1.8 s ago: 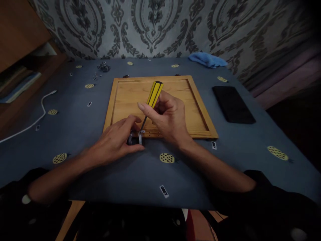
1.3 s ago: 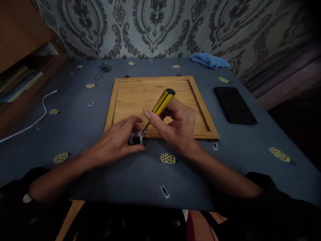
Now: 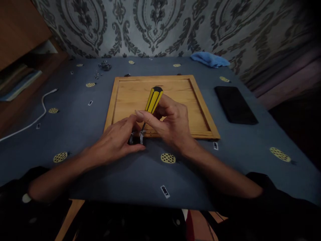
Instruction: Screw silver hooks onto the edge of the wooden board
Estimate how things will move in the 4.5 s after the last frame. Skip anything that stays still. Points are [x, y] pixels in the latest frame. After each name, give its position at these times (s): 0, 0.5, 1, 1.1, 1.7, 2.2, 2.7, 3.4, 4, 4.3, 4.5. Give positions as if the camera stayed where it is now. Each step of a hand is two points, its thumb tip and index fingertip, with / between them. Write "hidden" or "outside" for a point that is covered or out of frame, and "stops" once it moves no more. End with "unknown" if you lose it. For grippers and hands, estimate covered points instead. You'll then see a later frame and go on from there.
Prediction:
yellow and black screwdriver: [151, 106] [150, 99] [156, 98] [169, 91] [158, 105] [150, 105] [146, 101] [159, 97] [161, 106] [158, 107] [156, 109]
right hand: [135, 111]/[154, 118] [137, 104]/[149, 114] [143, 98]/[158, 111] [152, 93]/[163, 111] [142, 109]/[155, 119] [137, 114]/[152, 120] [134, 107]/[153, 115] [140, 100]/[159, 114] [144, 109]/[159, 120] [144, 112]/[158, 121] [141, 114]/[155, 122]

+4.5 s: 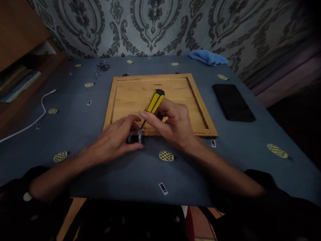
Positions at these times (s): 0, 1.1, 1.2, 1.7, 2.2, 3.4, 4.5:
yellow and black screwdriver: [152, 107] [136, 99] [136, 98] [161, 101] [160, 103] [147, 109] [142, 107]
right hand: [138, 112]/[153, 120] [122, 102]/[146, 110] [123, 102]/[146, 109] [147, 102]/[154, 110] [147, 104]/[157, 111] [134, 115]/[144, 119] [129, 118]/[139, 121]

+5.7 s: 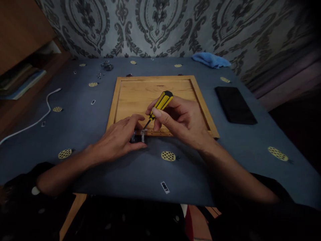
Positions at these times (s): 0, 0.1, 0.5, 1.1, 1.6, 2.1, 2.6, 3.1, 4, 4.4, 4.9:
yellow and black screwdriver: [160, 106] [158, 107] [157, 110] [170, 98] [166, 102] [154, 108] [154, 105] stops
left hand: [145, 145]/[145, 122] [145, 144]/[145, 121] [144, 144]/[145, 121] [145, 146]/[145, 124] [144, 138]/[141, 124] [108, 70]/[104, 65] [106, 65]/[103, 60] [107, 84]/[106, 82] [102, 89]/[99, 83] [103, 86]/[101, 81] [100, 87]/[97, 82]
right hand: [150, 111]/[149, 114] [149, 112]/[147, 114] [151, 115]/[143, 114] [160, 100]/[157, 101] [166, 103]/[156, 94] [160, 111]/[150, 107] [161, 110]/[150, 105] stops

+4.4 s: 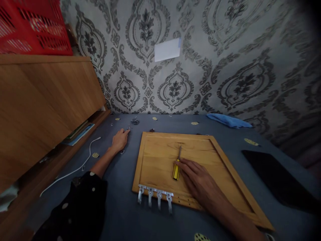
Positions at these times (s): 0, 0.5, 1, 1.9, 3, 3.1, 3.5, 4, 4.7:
left hand: [130, 136]/[129, 131] [128, 137]/[126, 132] [133, 137]/[133, 133] [133, 137]/[131, 133] [172, 195]/[171, 199] [171, 196]/[171, 199] [170, 197]/[170, 201] [172, 199]/[171, 202] [173, 198]/[170, 199]
right hand: [185, 171]/[175, 164] [185, 172]/[174, 163] [183, 172]/[171, 162] [181, 171]/[170, 163] [182, 214]/[173, 205] [182, 214]/[172, 206] [181, 213]/[171, 206] [184, 216]/[169, 208] [178, 219]/[168, 211]

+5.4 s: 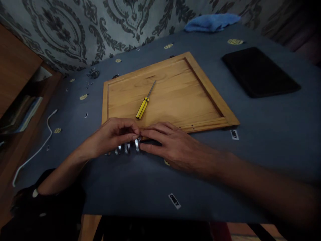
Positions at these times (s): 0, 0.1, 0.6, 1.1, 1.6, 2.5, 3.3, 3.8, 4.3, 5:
yellow and black screwdriver: [145, 103] [145, 103] [145, 103] [145, 103] [145, 103] [145, 103] [144, 106] [153, 81] [152, 95] [148, 101]
left hand: [140, 135]/[139, 138] [140, 136]/[138, 138] [141, 136]/[139, 138] [141, 138]/[139, 138] [134, 135]/[138, 135] [133, 136]/[138, 139] [139, 151]/[135, 121] [142, 152]/[135, 124] [142, 151]/[133, 123] [141, 150]/[133, 123]
right hand: [151, 148]/[139, 147] [152, 147]/[139, 145] [151, 146]/[138, 143] [154, 143]/[139, 142] [154, 145]/[139, 143] [156, 146]/[139, 143] [147, 109]/[137, 108] [151, 93]/[150, 85] [138, 103]/[148, 97] [142, 111]/[140, 107]

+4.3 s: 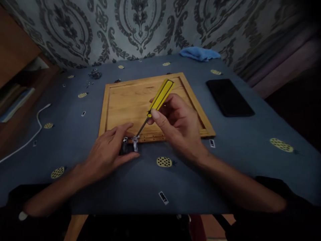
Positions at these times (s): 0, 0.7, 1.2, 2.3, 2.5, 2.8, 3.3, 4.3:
yellow and black screwdriver: [157, 104] [152, 108] [150, 110] [143, 118] [143, 116] [142, 118] [131, 114] [147, 112]
left hand: [138, 152]/[133, 125] [137, 151]/[132, 125] [137, 151]/[132, 124] [139, 151]/[133, 130] [138, 151]/[132, 139] [138, 151]/[134, 136] [139, 151]/[132, 135] [139, 151]/[134, 133]
right hand: [146, 109]/[153, 105] [146, 116]/[145, 112] [144, 118]/[143, 114] [136, 127]/[148, 122] [138, 125]/[142, 124] [132, 124]/[142, 126] [118, 123]/[142, 128] [130, 118]/[141, 120]

